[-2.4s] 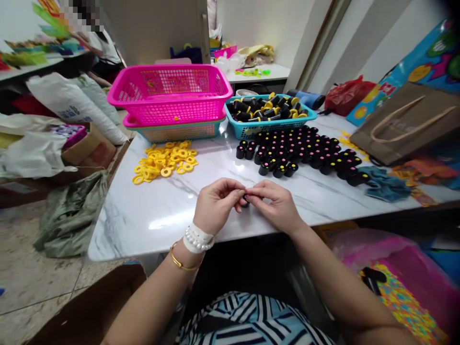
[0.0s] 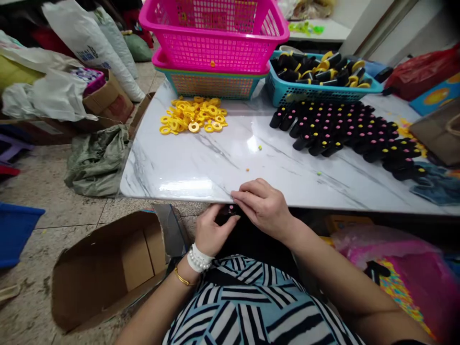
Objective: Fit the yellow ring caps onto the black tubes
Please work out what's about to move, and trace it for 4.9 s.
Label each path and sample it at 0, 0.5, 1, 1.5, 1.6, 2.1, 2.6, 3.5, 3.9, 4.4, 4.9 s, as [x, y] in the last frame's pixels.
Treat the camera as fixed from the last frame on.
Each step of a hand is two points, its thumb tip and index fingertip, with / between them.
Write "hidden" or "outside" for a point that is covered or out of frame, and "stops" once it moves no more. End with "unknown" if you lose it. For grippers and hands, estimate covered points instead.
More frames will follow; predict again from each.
black tube: [229, 211] [231, 212] [228, 219] [240, 213] [245, 212] [245, 220] [241, 216] [239, 212] [230, 217] [210, 220] [205, 226]
left hand: [236, 215]/[231, 206] [238, 217]/[233, 207] [237, 218]/[237, 207] [245, 218]/[240, 206] [248, 218]/[243, 206] [249, 224]/[249, 209] [245, 221]/[244, 208] [243, 216]/[239, 206] [233, 221]/[234, 208] [213, 222]/[209, 210] [211, 231]/[207, 216]
right hand: [241, 199]/[231, 194] [251, 176]/[241, 169] [239, 217]/[229, 219] [328, 173]/[328, 167] [326, 171]/[324, 168] [257, 219]/[249, 217] [261, 146]/[259, 144] [253, 183]/[255, 188] [234, 219]/[228, 219] [169, 143]/[167, 144] [197, 206]/[197, 207]

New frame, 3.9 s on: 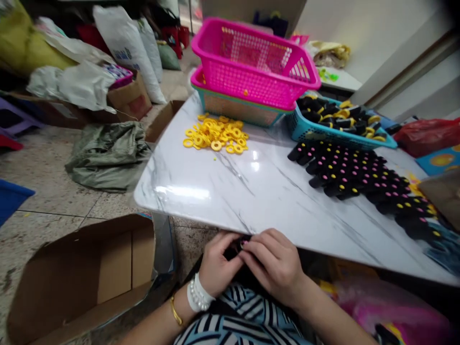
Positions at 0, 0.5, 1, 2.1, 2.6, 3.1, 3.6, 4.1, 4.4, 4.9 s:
black tube: [239, 246] [217, 245] [211, 252] outside outside [448, 335] [285, 195] [250, 183] [253, 184] [255, 190]
yellow ring cap: hidden hidden hidden hidden hidden hidden hidden [242, 142] [244, 156] [256, 171]
left hand: [243, 252]/[247, 238] [222, 249]/[219, 235] [218, 259]/[217, 242] [274, 271]/[282, 257] [270, 267]/[282, 257] [308, 285]/[323, 274] [290, 207]/[291, 190] [254, 190]/[253, 182] [255, 191]/[258, 183] [256, 200]/[259, 189]
right hand: [249, 253]/[243, 253] [192, 158]/[190, 159] [213, 232]/[213, 232] outside outside [443, 344]/[446, 328] [291, 209]/[282, 195] [239, 145]/[237, 141] [249, 158]/[249, 156] [257, 176]/[251, 167]

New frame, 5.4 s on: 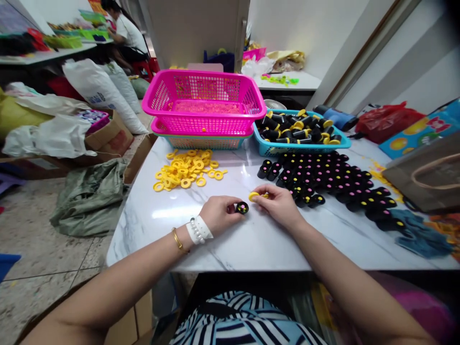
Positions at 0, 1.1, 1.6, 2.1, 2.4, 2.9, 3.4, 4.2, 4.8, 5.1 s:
black tube: [241, 208] [240, 208] [248, 213] [239, 212] [233, 218] [234, 218] [236, 218] hidden hidden hidden
yellow ring cap: [254, 196] [241, 206] [246, 209] [242, 210] [237, 215] [238, 215] [239, 215] hidden hidden hidden
yellow ring cap: [218, 175] [218, 175] [218, 175] [218, 175] [218, 175] [218, 175] [218, 175] [229, 176] [283, 234] [279, 230]
left hand: [241, 217]/[244, 208] [249, 200]/[241, 210] [247, 218]/[244, 213] [236, 218]/[240, 218] [236, 220]/[237, 220] unknown
right hand: [252, 196]/[252, 195] [240, 200]/[243, 201] [253, 197]/[249, 201] [246, 205]/[246, 205] [235, 207]/[239, 208] unknown

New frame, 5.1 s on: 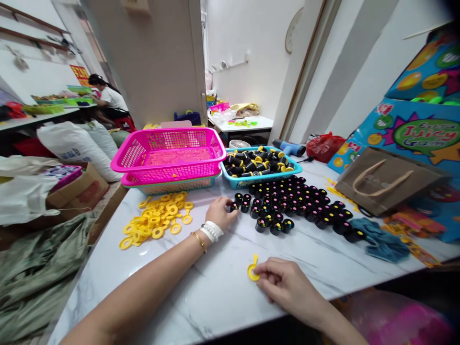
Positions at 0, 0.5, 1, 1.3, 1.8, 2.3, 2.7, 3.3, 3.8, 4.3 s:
black tube: [234, 206] [230, 251] [230, 255] [227, 255] [227, 256] [229, 257] [229, 261] stops
yellow ring cap: [254, 271] [248, 319] [237, 236] [227, 258] [224, 254] [226, 252] [227, 255] [227, 260] stops
left hand: [236, 212]/[232, 207] [233, 261]/[235, 248] [234, 265]/[236, 253] [235, 264]/[237, 253] [231, 265]/[239, 264] [237, 254]/[237, 258] [239, 255]/[236, 254] [232, 265]/[235, 259] [239, 270]/[234, 266] [238, 268]/[235, 263]
right hand: [261, 277]/[254, 276] [265, 336]/[249, 312] [241, 242]/[244, 244] [238, 253]/[235, 242] [232, 251]/[235, 250] [233, 250]/[236, 249] [232, 252]/[237, 248] [229, 252]/[234, 248] [232, 260]/[232, 252] [230, 254]/[232, 251]

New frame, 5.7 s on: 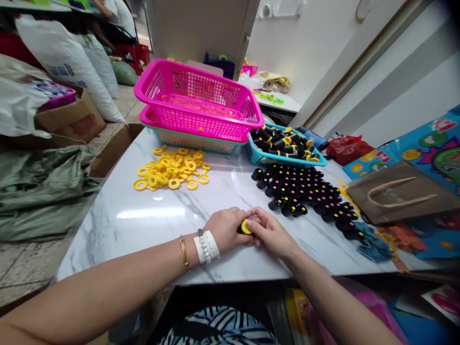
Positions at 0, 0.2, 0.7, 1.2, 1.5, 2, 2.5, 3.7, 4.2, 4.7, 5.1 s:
black tube: [242, 229] [245, 233] [244, 229] [287, 136] hidden hidden hidden hidden hidden hidden hidden
yellow ring cap: [247, 226] [248, 229] [246, 226] [284, 133] hidden hidden hidden hidden hidden hidden hidden
black tube: hidden hidden hidden hidden hidden [278, 201] [269, 210] [271, 227] [273, 229] [273, 233] [267, 230]
yellow ring cap: hidden hidden hidden hidden [227, 197] [267, 231] [294, 227] [271, 225] [273, 226] [274, 233] [269, 230]
left hand: [255, 242]/[245, 227] [256, 239]/[245, 224] [246, 239]/[243, 224] [206, 183]/[201, 179] [226, 201]/[225, 197] [266, 220]/[261, 222] [271, 217]/[267, 210] [274, 222]/[276, 222] [275, 225]/[271, 222] [272, 235]/[279, 225] [268, 235]/[272, 232]
right hand: [246, 222]/[247, 219] [242, 221]/[245, 222] [241, 235]/[243, 220] [283, 144]/[290, 134] [248, 203]/[246, 196] [275, 229]/[272, 230] [298, 224]/[295, 231] [275, 220]/[278, 227] [275, 221]/[279, 227] [285, 239]/[279, 227] [271, 226]/[277, 227]

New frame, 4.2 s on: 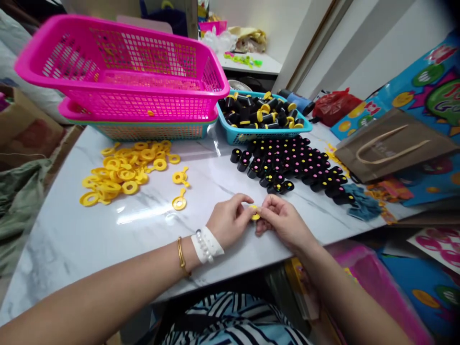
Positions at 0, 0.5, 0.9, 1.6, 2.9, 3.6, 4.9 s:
black tube: [274, 189] [274, 189] [274, 189] [274, 189] [274, 189] [274, 189] [256, 216]
yellow ring cap: [179, 177] [179, 177] [179, 177] [179, 177] hidden [265, 213] [269, 217]
left hand: [257, 211]/[253, 207] [255, 222]/[263, 210] [251, 223]/[256, 218] [257, 226]/[249, 222] [192, 180]/[185, 174] [258, 205]/[254, 204] [256, 224]/[258, 213]
right hand: [255, 207]/[263, 211] [268, 226]/[262, 212] [252, 213]/[260, 211] [255, 208]/[256, 213] [253, 170]/[251, 157] [270, 214]/[266, 221] [275, 217]/[270, 212]

